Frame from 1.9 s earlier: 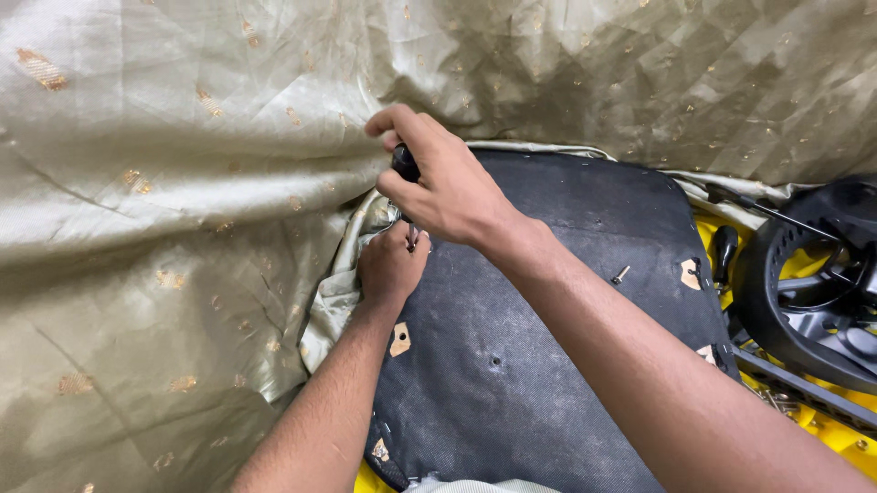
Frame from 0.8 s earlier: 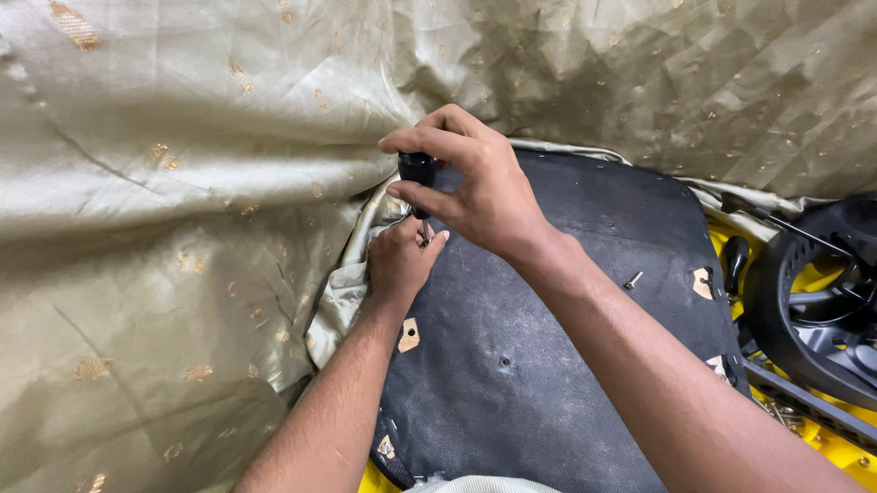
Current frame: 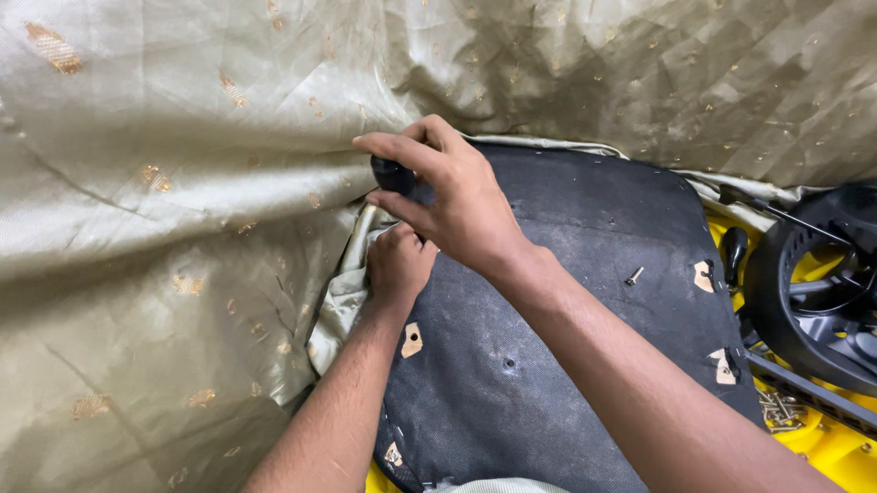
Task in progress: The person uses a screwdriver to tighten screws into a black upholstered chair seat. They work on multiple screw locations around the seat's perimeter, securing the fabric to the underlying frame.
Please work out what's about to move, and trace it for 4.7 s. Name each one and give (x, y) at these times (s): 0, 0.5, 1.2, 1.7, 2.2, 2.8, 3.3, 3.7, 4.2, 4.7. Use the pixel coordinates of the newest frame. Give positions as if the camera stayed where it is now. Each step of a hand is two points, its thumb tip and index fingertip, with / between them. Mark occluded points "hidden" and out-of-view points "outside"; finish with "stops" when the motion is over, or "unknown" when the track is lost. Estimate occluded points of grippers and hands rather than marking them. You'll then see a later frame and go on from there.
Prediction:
black-handled screwdriver: (401, 193) (429, 172) (441, 177) (434, 181) (441, 178) (440, 173) (440, 164) (427, 166) (434, 167) (441, 165)
right hand: (375, 203)/(360, 139) (409, 148)/(404, 65) (425, 134)/(419, 83) (414, 148)/(394, 79) (427, 163)/(430, 81) (428, 154)/(450, 72) (416, 120)/(419, 72) (395, 144)/(397, 75) (414, 141)/(422, 90) (430, 128)/(442, 71)

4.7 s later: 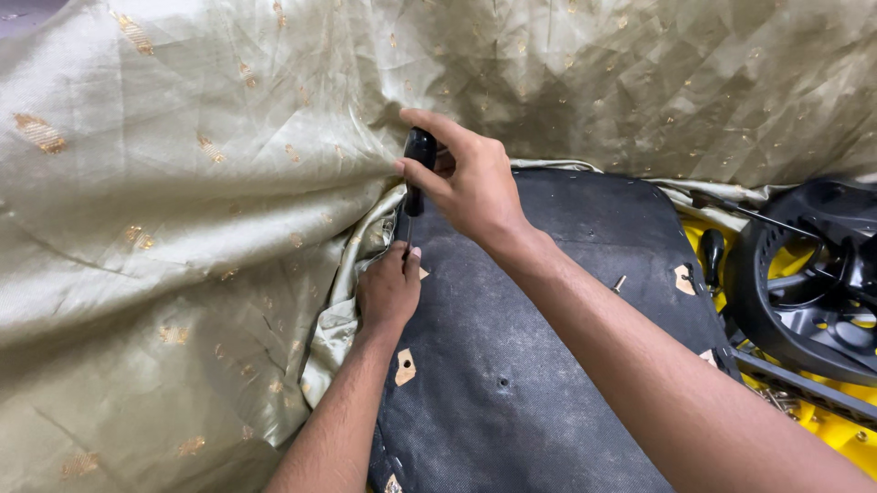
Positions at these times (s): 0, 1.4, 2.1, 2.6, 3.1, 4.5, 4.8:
black-handled screwdriver: (414, 197) (404, 199) (473, 262) (466, 279) (468, 282) (570, 279) (569, 287)
metal screw: (407, 256) (404, 261) (404, 258) (402, 254) (405, 260) (424, 273) (424, 273)
left hand: (415, 250)/(409, 255) (412, 253)/(407, 261) (409, 259)/(409, 251) (406, 259)/(402, 242) (406, 261)/(404, 251) (429, 276)/(422, 275) (432, 277)/(422, 270)
right hand: (399, 165)/(405, 113) (395, 187)/(390, 150) (507, 284)/(513, 251) (493, 309)/(501, 278) (488, 320)/(499, 292) (536, 305)/(553, 316) (533, 321)/(550, 326)

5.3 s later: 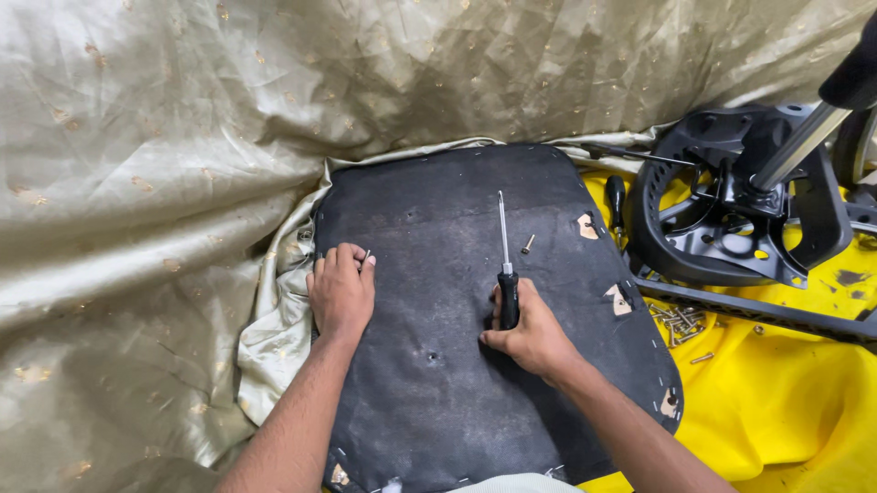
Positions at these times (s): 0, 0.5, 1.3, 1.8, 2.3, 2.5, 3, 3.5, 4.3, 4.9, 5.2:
black-handled screwdriver: (507, 271) (582, 267) (684, 251) (678, 260) (678, 262) (675, 262) (629, 273) (576, 270) (573, 266) (640, 271) (673, 277)
metal screw: (364, 257) (495, 247) (640, 272) (656, 285) (647, 288) hidden hidden hidden hidden hidden hidden
metal screw: (529, 244) (529, 244) (529, 244) (529, 244) (529, 244) (529, 244) (529, 244) (516, 250) (494, 260) hidden hidden
left hand: (372, 259)/(360, 257) (499, 251)/(492, 252) (645, 277)/(638, 270) (659, 291)/(653, 285) (652, 292)/(643, 288) (648, 282)/(641, 281) (617, 263)/(595, 232) (537, 280)/(506, 239) (498, 268)/(492, 262) (605, 302)/(606, 293) (651, 320)/(650, 309)
right hand: (479, 339)/(494, 302) (563, 329)/(576, 296) (655, 293)/(670, 271) (663, 301)/(677, 280) (661, 303)/(673, 284) (657, 304)/(672, 287) (623, 312)/(622, 302) (570, 319)/(560, 286) (557, 302)/(556, 284) (634, 293)/(626, 287) (664, 303)/(658, 295)

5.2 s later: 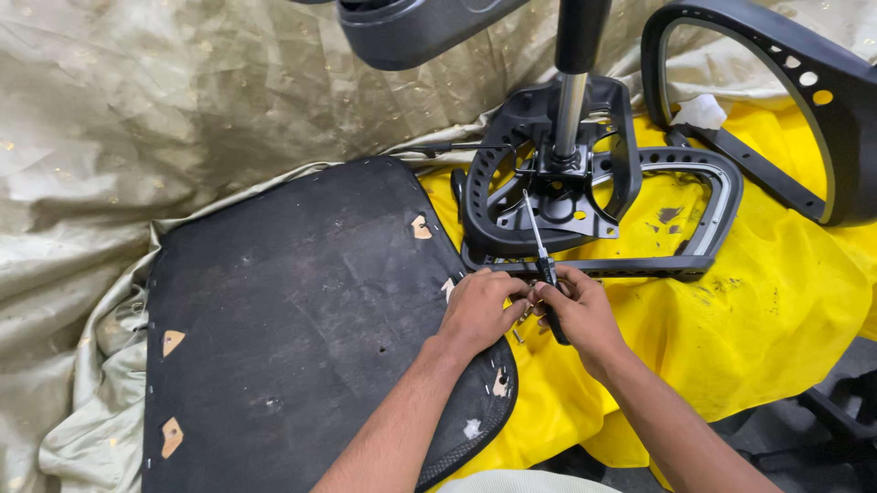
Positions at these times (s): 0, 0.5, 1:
black-handled screwdriver: (544, 260) (555, 259) (566, 249)
right hand: (539, 287)/(536, 280) (553, 289)/(549, 274) (569, 288)/(568, 260)

